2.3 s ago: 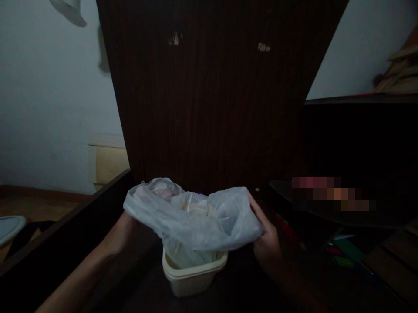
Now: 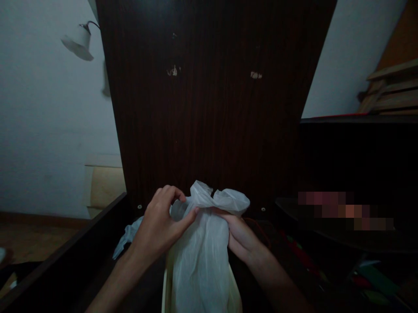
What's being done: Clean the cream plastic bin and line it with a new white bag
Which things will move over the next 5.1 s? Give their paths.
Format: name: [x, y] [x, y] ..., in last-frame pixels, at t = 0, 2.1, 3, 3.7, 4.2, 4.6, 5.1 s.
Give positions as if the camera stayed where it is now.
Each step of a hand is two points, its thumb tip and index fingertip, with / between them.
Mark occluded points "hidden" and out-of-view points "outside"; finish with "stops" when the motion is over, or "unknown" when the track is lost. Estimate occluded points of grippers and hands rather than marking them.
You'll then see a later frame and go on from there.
white plastic bag: [204, 243] [213, 248] [204, 269] [211, 275] [215, 270] [215, 267] [243, 291]
left hand: [196, 206]/[185, 205] [210, 256]/[206, 257] [211, 249]/[214, 261] [214, 251]/[219, 255] [223, 253]/[225, 243] [219, 249]/[219, 260] [215, 242]/[213, 227]
right hand: [209, 206]/[206, 202] [240, 189]/[235, 186] [231, 203]/[231, 190] [228, 261]/[202, 215] [227, 237]/[204, 213] [240, 233]/[226, 239] [219, 241]/[204, 214]

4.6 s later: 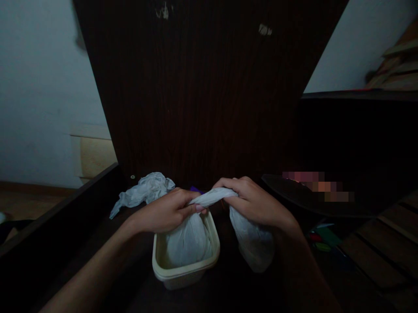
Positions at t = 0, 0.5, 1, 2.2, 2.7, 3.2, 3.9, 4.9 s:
white plastic bag: [199, 222] [220, 237] [219, 261] [195, 230] [185, 231] [186, 225] [188, 229] [190, 229]
left hand: [205, 209]/[204, 218] [201, 202]/[200, 191] [235, 235]/[211, 214] unknown
right hand: [224, 197]/[211, 202] [204, 201]/[192, 180] [193, 197]/[186, 183] [211, 203]/[209, 189] [191, 224]/[200, 213] [191, 229]/[197, 217] [195, 233]/[197, 226] [198, 228]/[203, 222]

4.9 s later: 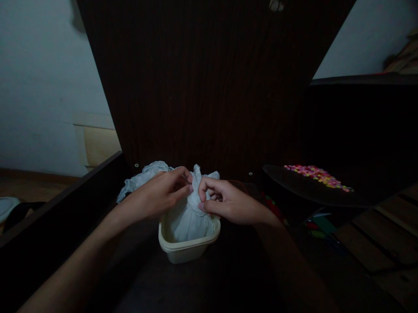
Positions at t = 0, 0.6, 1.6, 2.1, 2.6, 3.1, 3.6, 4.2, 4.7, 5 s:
white plastic bag: [193, 210] [197, 200] [194, 213] [195, 211] [196, 210] [195, 210] [193, 213] [194, 207] stops
left hand: [193, 188]/[194, 187] [205, 191]/[187, 180] [205, 206]/[210, 194] [204, 203]/[211, 193] [204, 194]/[206, 194] [200, 200]/[201, 202] [202, 203]/[196, 202] [201, 193]/[194, 187] [200, 192]/[186, 172] [197, 194]/[191, 175]
right hand: [200, 209]/[204, 204] [204, 210]/[217, 205] [206, 204]/[207, 193] [208, 205]/[210, 190] [207, 198]/[212, 186] [203, 196]/[208, 187] [201, 203]/[204, 192] [205, 190]/[209, 181] [205, 188]/[202, 177] [204, 186]/[197, 171]

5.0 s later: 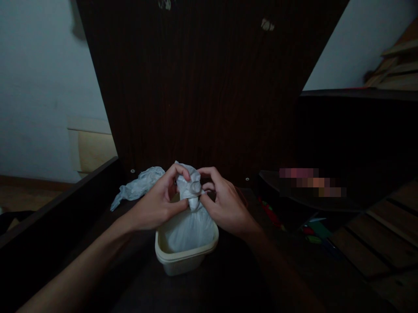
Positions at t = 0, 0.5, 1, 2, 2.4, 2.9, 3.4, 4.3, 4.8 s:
white plastic bag: [190, 213] [192, 216] [192, 216] [192, 218] [193, 221] [193, 221] [193, 221] [192, 216] [191, 214]
left hand: [196, 202]/[189, 182] [192, 194]/[193, 185] [195, 193]/[195, 176] [196, 203]/[196, 181] [193, 196]/[196, 188] [195, 197]/[196, 195] [192, 196]/[188, 194] [189, 198]/[197, 194] [194, 189]/[190, 176]
right hand: [203, 193]/[195, 178] [205, 195]/[204, 178] [205, 198]/[200, 186] [202, 194]/[200, 177] [202, 200]/[202, 181] [204, 210]/[202, 186] [207, 197]/[205, 183] [203, 197]/[203, 187] [196, 201]/[197, 189]

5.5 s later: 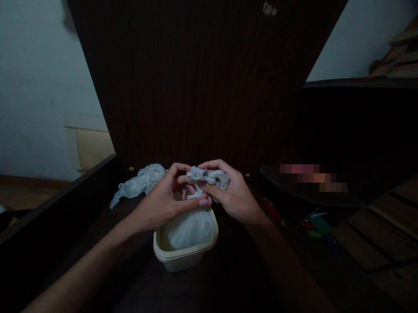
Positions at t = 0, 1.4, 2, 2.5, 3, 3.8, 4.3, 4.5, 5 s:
white plastic bag: [192, 213] [195, 214] [197, 212] [198, 213] [197, 213] [191, 223] [188, 220] [188, 221] [199, 197]
left hand: [209, 202]/[196, 176] [205, 214]/[199, 204] [205, 216]/[198, 220] [204, 207]/[201, 218] [200, 216]/[203, 204] [195, 210]/[186, 189] [148, 240]/[155, 189] [175, 275]/[167, 199] [184, 262]/[165, 197]
right hand: [198, 185]/[199, 172] [202, 182]/[205, 177] [214, 172]/[219, 168] [215, 170]/[223, 167] [220, 167]/[224, 159] [188, 213]/[192, 203] [189, 207]/[191, 201] [187, 205]/[186, 199] [221, 160]/[218, 163]

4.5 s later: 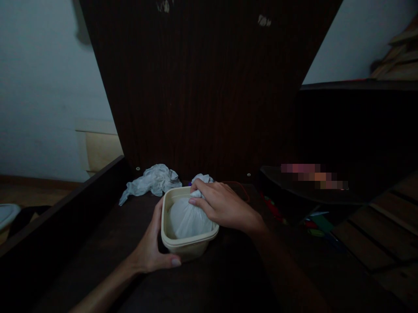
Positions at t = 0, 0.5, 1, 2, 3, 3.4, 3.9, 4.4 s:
white plastic bag: [191, 215] [201, 191] [253, 201] [244, 222] [252, 263] [249, 180] [233, 186] [232, 182]
left hand: [180, 260]/[172, 195] [188, 252]/[170, 194] stops
right hand: [191, 200]/[189, 195] [220, 158]/[218, 161] [256, 171]/[255, 175] [229, 234]/[227, 199] [258, 254]/[247, 236] [255, 173]/[250, 169] [231, 189]/[227, 181] [232, 198]/[225, 188]

